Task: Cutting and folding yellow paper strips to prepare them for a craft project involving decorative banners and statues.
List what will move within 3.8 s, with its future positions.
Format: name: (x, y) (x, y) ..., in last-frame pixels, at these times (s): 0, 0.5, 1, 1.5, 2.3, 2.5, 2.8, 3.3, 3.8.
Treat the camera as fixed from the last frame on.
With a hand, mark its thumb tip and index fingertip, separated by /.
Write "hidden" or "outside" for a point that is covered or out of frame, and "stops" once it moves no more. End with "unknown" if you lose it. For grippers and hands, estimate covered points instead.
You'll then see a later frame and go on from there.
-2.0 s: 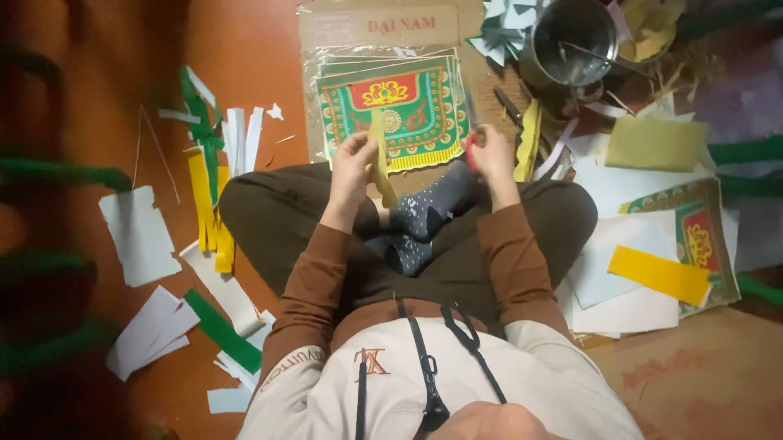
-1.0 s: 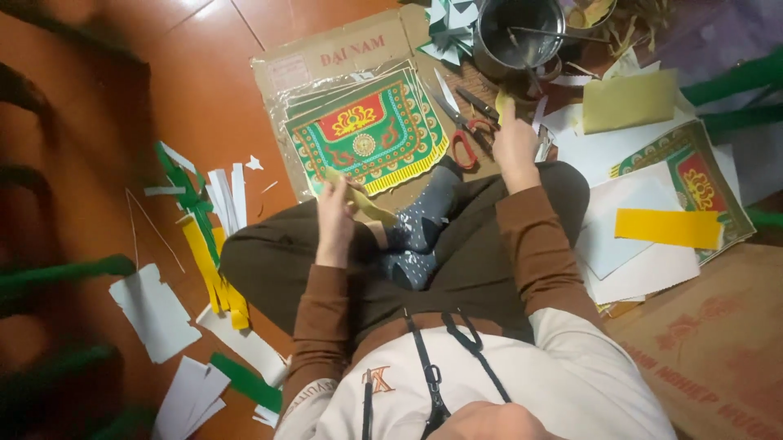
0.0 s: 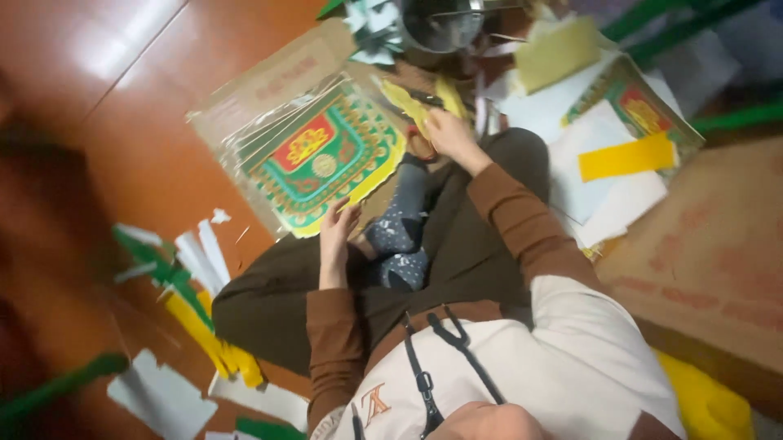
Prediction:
scalloped pale yellow paper strip: (407, 104) (447, 98) stops
bundle of green ornate printed sheets: (634, 112) (634, 112) (634, 112) (629, 120) (536, 53) (533, 56) (552, 60) (577, 74) (571, 84)
left hand: (350, 207)/(345, 198) (366, 218)/(363, 211) (365, 216)/(363, 213) (363, 216)/(361, 214) (360, 214)/(360, 213) (360, 213)/(359, 212) (361, 213)/(361, 212) (356, 213)/(357, 208) (280, 221)/(273, 221)
right hand: (426, 123)/(427, 119) (530, 108)/(540, 104) (527, 122)/(533, 125) (565, 105)/(569, 108) (467, 75)/(469, 77) (471, 74)/(472, 77) (507, 80)/(505, 85) (523, 90)/(524, 96) (392, 166)/(386, 149)

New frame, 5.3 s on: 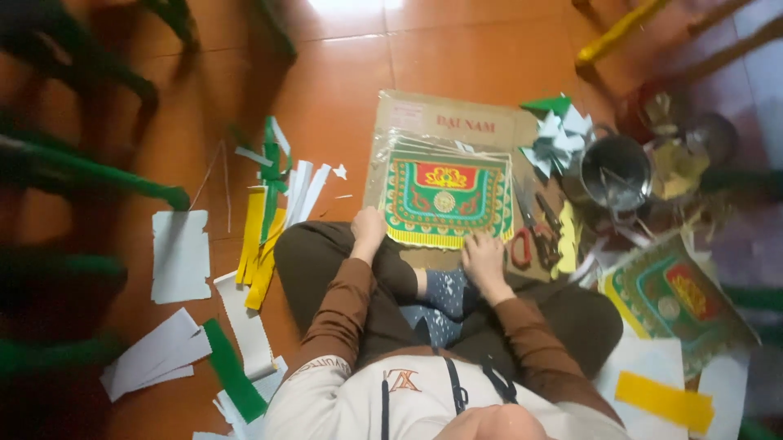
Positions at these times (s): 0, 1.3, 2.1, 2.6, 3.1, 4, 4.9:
green paper horse figure: (116, 55) outside (419, 69) (418, 73) (423, 84) (427, 59) (446, 61)
thin glue brush: hidden hidden hidden hidden (619, 203) (573, 173) (441, 122)
left hand: (383, 210)/(377, 217) outside (384, 143)/(375, 129) (376, 142)/(372, 138) (376, 149)/(381, 154) (381, 138)/(382, 151) (395, 140)/(391, 141)
right hand: (457, 250)/(464, 235) (430, 235)/(436, 237) (472, 151)/(482, 141) (470, 158)/(484, 146) (616, 229)/(618, 210) (585, 179)/(571, 171) (450, 152)/(442, 128)

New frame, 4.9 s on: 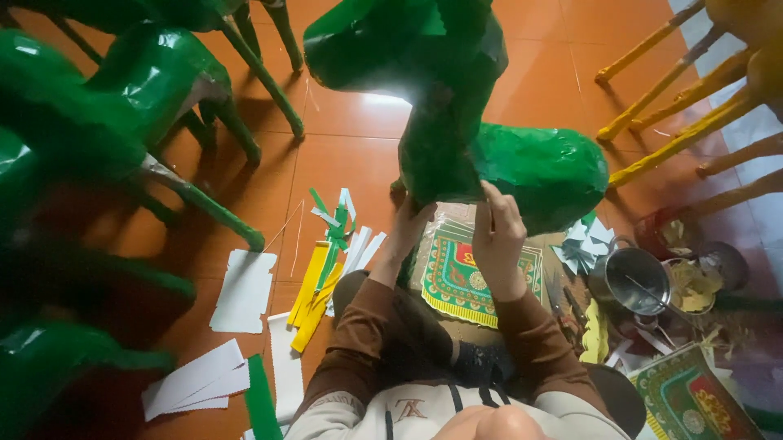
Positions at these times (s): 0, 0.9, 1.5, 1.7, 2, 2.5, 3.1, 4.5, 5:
green paper horse figure: (483, 153) (447, 175) (458, 160) (462, 157) (460, 158) (461, 161) (460, 161) (337, 143) (327, 150)
thin glue brush: (480, 175) (655, 325) (594, 305) (584, 299) (457, 245) (551, 227) (472, 230) (339, 222) (454, 170)
left hand: (435, 203)/(431, 205) (426, 208)/(429, 208) (425, 214)/(427, 217) (427, 210)/(425, 213) (425, 208)/(423, 211) (416, 217)/(416, 211) (420, 213)/(420, 207) (319, 210)/(312, 204) (310, 215)/(309, 213)
right hand: (483, 199)/(480, 178) (645, 334)/(645, 334) (594, 325)/(594, 321) (590, 308)/(584, 301) (476, 267)/(473, 255) (540, 255)/(540, 249) (472, 250)/(475, 245) (364, 243)/(357, 234) (455, 202)/(445, 195)

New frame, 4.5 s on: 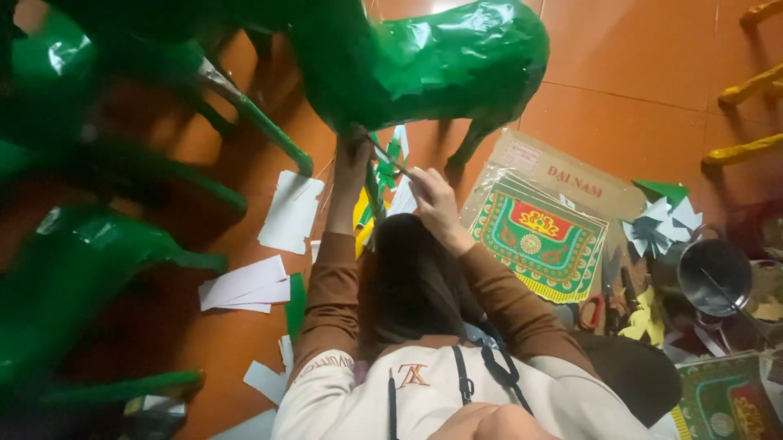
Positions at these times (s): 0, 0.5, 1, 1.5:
green paper horse figure: (398, 67) (386, 74) (363, 74) (394, 65)
thin glue brush: (389, 156) (526, 115) (663, 284) (674, 305)
left hand: (370, 140)/(363, 132) (360, 144)/(360, 142) (373, 209)/(364, 204) (469, 257)/(479, 249)
right hand: (411, 182)/(406, 172) (518, 153)/(508, 143) (650, 288)/(656, 284) (678, 315)/(677, 313)

